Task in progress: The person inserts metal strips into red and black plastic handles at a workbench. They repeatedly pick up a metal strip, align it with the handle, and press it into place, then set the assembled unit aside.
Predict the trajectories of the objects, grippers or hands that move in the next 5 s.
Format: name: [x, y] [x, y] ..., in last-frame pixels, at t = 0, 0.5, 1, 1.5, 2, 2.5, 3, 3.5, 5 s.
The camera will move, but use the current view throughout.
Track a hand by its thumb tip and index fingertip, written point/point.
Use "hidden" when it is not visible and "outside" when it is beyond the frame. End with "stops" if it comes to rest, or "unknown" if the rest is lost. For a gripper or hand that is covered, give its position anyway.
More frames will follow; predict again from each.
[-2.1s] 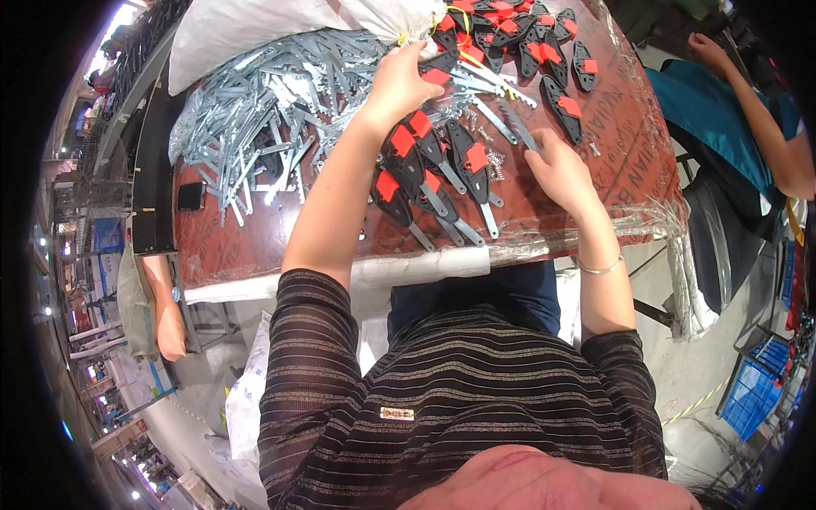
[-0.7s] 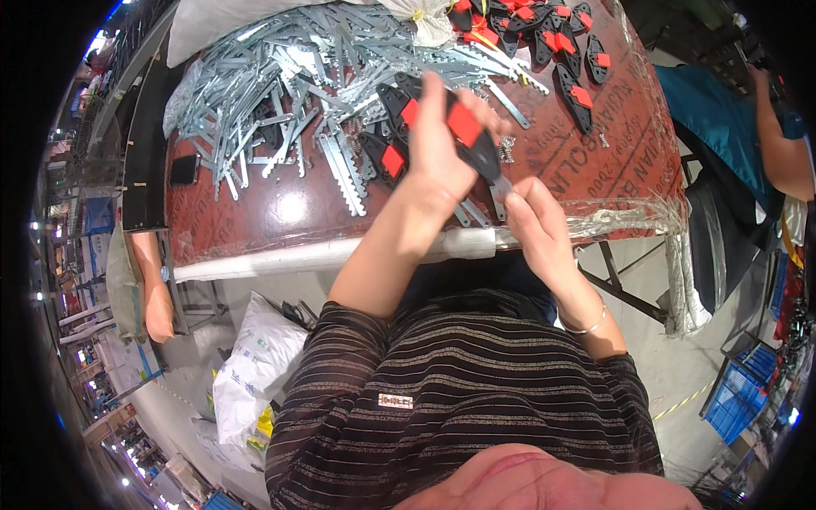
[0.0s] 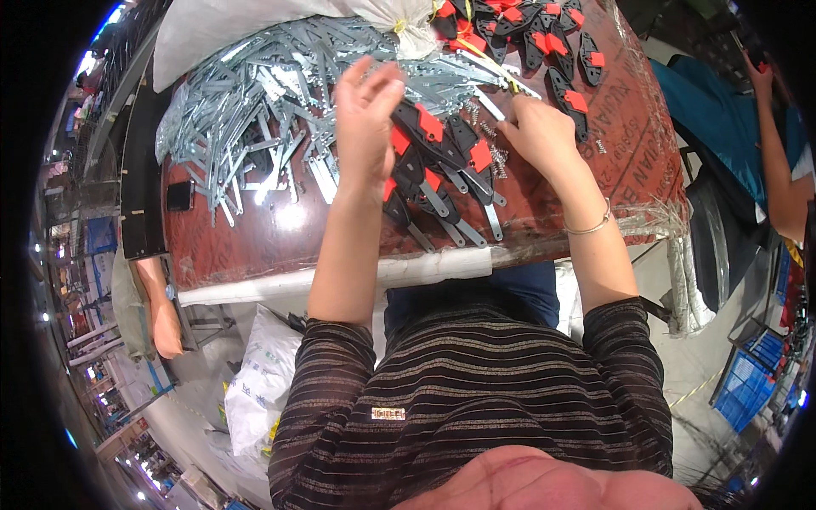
red and black plastic handle: [569, 102] [570, 114] [528, 86] [443, 112] [446, 129] [463, 164] [442, 190] [484, 125] [384, 138]
notched metal strip: [491, 106] [528, 168] [514, 159] [527, 176] [521, 185] [552, 152] [539, 191] [549, 192] [415, 198]
left hand: [396, 78]/[377, 60] [580, 102]/[556, 66] [517, 50]/[546, 55] [398, 69]/[439, 75] [398, 65]/[426, 93] [481, 99]/[496, 167] [504, 163]/[471, 205] [405, 63]/[491, 95] [356, 89]/[369, 79]
right hand: [507, 123]/[523, 117] [540, 176]/[557, 166] [540, 177]/[545, 169] [560, 208]/[536, 209] [555, 221]/[537, 219] [590, 192]/[573, 188] [579, 211]/[572, 209] [567, 210]/[549, 207] [513, 112]/[520, 105]

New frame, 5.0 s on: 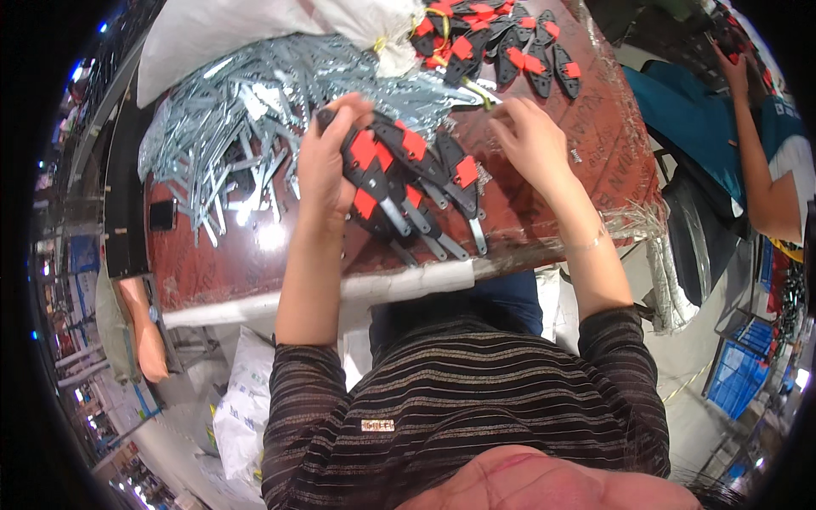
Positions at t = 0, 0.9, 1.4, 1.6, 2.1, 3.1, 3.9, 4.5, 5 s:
red and black plastic handle: [362, 158] [409, 155] hidden hidden hidden hidden hidden hidden hidden
notched metal strip: [394, 215] [450, 198] hidden hidden hidden hidden hidden hidden hidden
red and black plastic handle: [460, 57] [465, 34] [479, 93] [471, 102] [462, 104] [479, 123] [380, 149] [410, 198] [410, 198]
notched metal strip: hidden [504, 117] [534, 146] [536, 153] [523, 176] [504, 181] [399, 208] [456, 225] [456, 225]
notched metal strip: hidden [497, 99] [497, 99] [497, 99] [497, 99] [497, 99] [489, 101] [513, 124] [561, 201]
left hand: [334, 109]/[347, 100] [455, 57]/[444, 32] [438, 52]/[495, 62] [428, 63]/[481, 67] [416, 71]/[465, 68] [422, 78]/[470, 93] [346, 101]/[361, 89] [453, 68]/[453, 51] [439, 48]/[412, 26]
right hand: [486, 127]/[493, 119] [516, 151]/[518, 137] [568, 184]/[545, 178] [569, 192]/[547, 185] [557, 210]/[536, 205] [505, 178]/[496, 182] [499, 118]/[509, 106] [529, 160]/[526, 147] [551, 211]/[550, 202]

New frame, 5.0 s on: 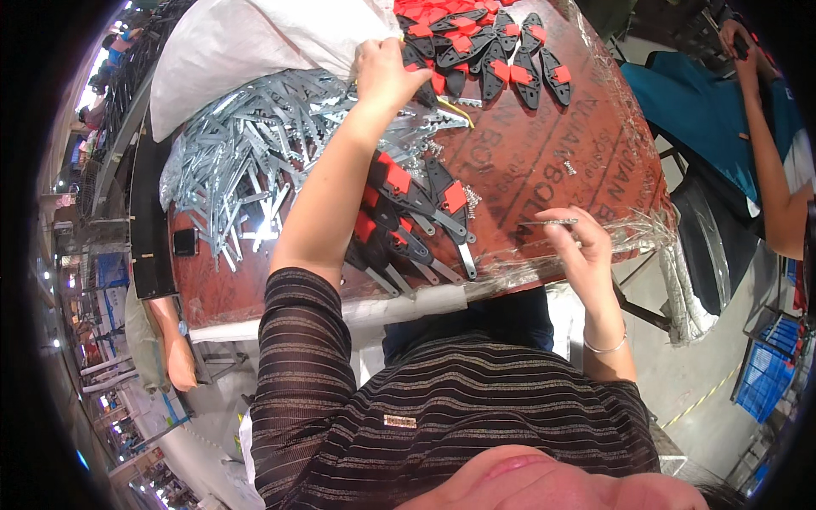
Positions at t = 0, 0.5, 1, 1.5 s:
red and black plastic handle: [422, 79] [445, 66] [419, 132] [438, 167]
notched metal strip: [548, 222] [522, 208] [483, 222] [519, 196]
left hand: [427, 68]/[399, 48] [452, 90]/[437, 79] [414, 135]/[434, 131] [440, 189]/[442, 158]
right hand: [543, 231]/[542, 222] [527, 231]/[524, 224] [506, 253]/[496, 242] [542, 229]/[529, 217]

